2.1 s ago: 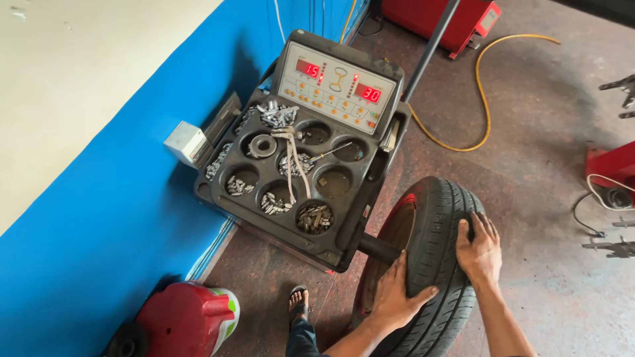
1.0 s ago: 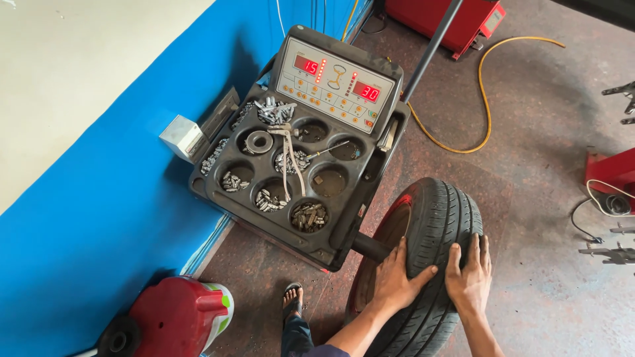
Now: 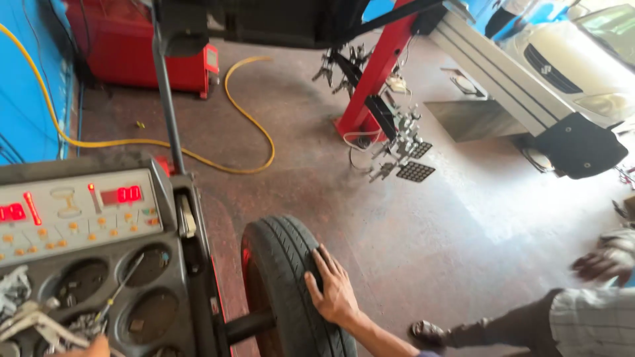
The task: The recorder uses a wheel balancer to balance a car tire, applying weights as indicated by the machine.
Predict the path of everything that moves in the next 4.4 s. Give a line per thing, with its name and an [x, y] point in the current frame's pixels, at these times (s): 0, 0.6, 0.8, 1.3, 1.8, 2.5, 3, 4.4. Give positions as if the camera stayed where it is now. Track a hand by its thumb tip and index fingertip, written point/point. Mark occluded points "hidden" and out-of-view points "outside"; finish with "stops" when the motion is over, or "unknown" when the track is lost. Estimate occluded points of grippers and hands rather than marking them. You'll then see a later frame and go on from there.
metal wheel weight pliers: outside outside outside [253, 330] [249, 312] [232, 265] [212, 263] [207, 296]
small clip-on wheel weight: hidden hidden hidden hidden hidden [237, 355] [255, 307] [257, 302]
right hand: [309, 274]/[318, 249] [277, 320]/[274, 292] outside [268, 339]/[250, 332] [264, 323]/[252, 318] [253, 275]/[245, 266] [248, 274]/[231, 261] [235, 268]/[215, 293]

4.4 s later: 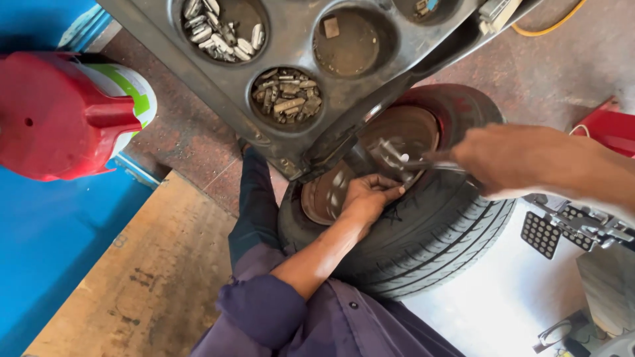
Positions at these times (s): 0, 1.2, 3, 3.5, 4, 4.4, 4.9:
metal wheel weight pliers: [437, 162] [369, 55] [280, 15] stops
left hand: [402, 190]/[400, 188] [378, 88]/[352, 46] unknown
right hand: [480, 175]/[420, 144] [398, 237]/[449, 188] unknown

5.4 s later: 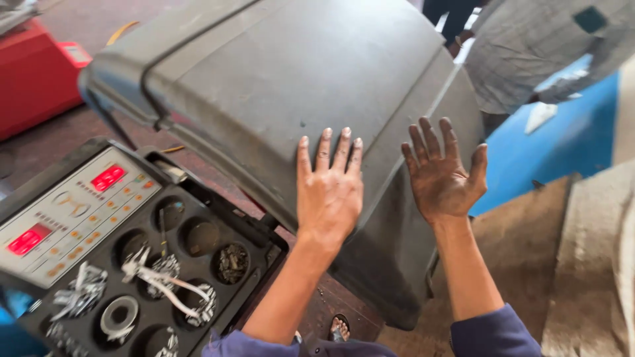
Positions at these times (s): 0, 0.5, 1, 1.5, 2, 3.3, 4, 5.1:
dark gray balancer hood: [317, 124] [348, 137] [367, 148] [378, 152] [383, 158] [386, 157] [380, 161] [381, 170]
left hand: [356, 173]/[357, 139] [367, 171]/[353, 135] [371, 172]/[357, 137] [373, 169]/[359, 135] [378, 170]/[362, 135] [374, 170]/[359, 137] [371, 170]/[361, 142] [371, 175]/[360, 146]
right hand: [485, 147]/[441, 118] [381, 165]/[380, 140] [396, 176]/[383, 147] [394, 175]/[387, 147] [394, 180]/[389, 149] stops

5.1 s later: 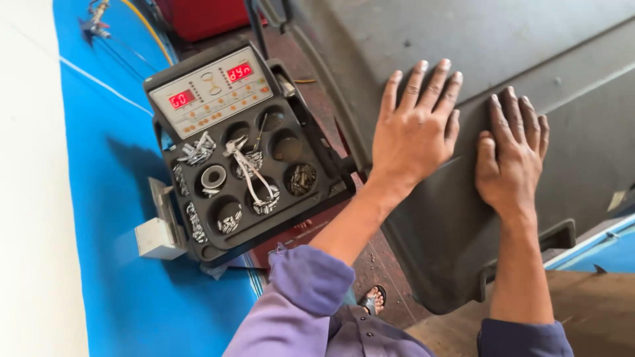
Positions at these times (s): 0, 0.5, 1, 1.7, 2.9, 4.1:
dark gray balancer hood: [471, 114] [473, 91] [455, 94] [450, 101] [457, 108] [450, 112]
left hand: [455, 111]/[456, 72] [462, 112]/[455, 65] [460, 120]/[452, 73] [458, 127]/[447, 78] [472, 142]/[454, 85] [470, 149]/[457, 90]
right hand: [485, 136]/[496, 98] [483, 135]/[494, 96] [480, 132]/[528, 91] [481, 133]/[509, 96] [486, 139]/[501, 106] [495, 262]/[512, 234]

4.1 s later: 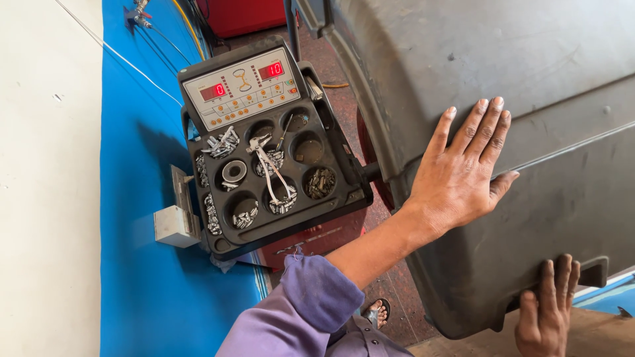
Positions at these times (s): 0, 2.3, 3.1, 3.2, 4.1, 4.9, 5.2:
car wheel with black tire: [371, 154] [423, 136] [428, 133] [427, 132] [425, 135] [401, 133] [401, 133]
metal wheel weight pliers: [269, 166] [269, 166] [269, 166] [269, 166] [269, 166] [264, 157] [333, 141]
left hand: [514, 175]/[506, 112] [459, 180]/[406, 178] [436, 113]/[396, 139] [439, 116]/[397, 140] [421, 103]/[390, 130] [288, 173]/[274, 176] [347, 176]/[332, 173]

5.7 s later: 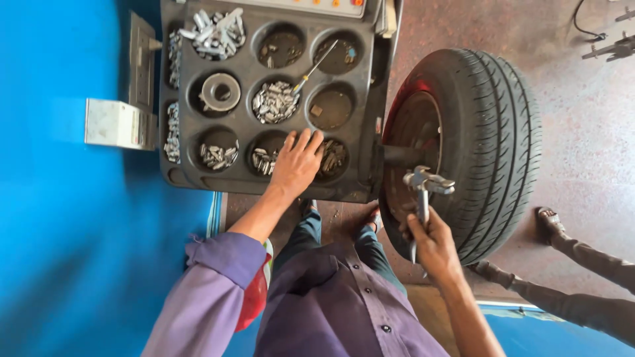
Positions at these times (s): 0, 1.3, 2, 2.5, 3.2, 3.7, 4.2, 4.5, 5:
metal wheel weight pliers: [423, 206] [373, 175] [386, 188] [381, 177] [363, 129] [396, 150] [396, 160] [392, 158] [387, 148]
small metal wheel weight: hidden hidden hidden hidden [349, 120] [387, 150] [391, 161] [387, 163] [383, 154]
left hand: [318, 157]/[320, 145] [339, 168]/[342, 154] [276, 69]/[280, 70] [275, 33]/[275, 33] [343, 127]/[346, 116] [380, 154]/[385, 147] [386, 163]/[391, 160] [382, 165]/[386, 160] [379, 157]/[383, 155]
right hand: [411, 215]/[405, 215] [356, 225]/[366, 202] [384, 225]/[383, 217] [370, 231]/[372, 204] [343, 196]/[349, 158] [374, 202]/[379, 172] [378, 210]/[384, 179] [367, 194]/[370, 192] [369, 187]/[367, 182]

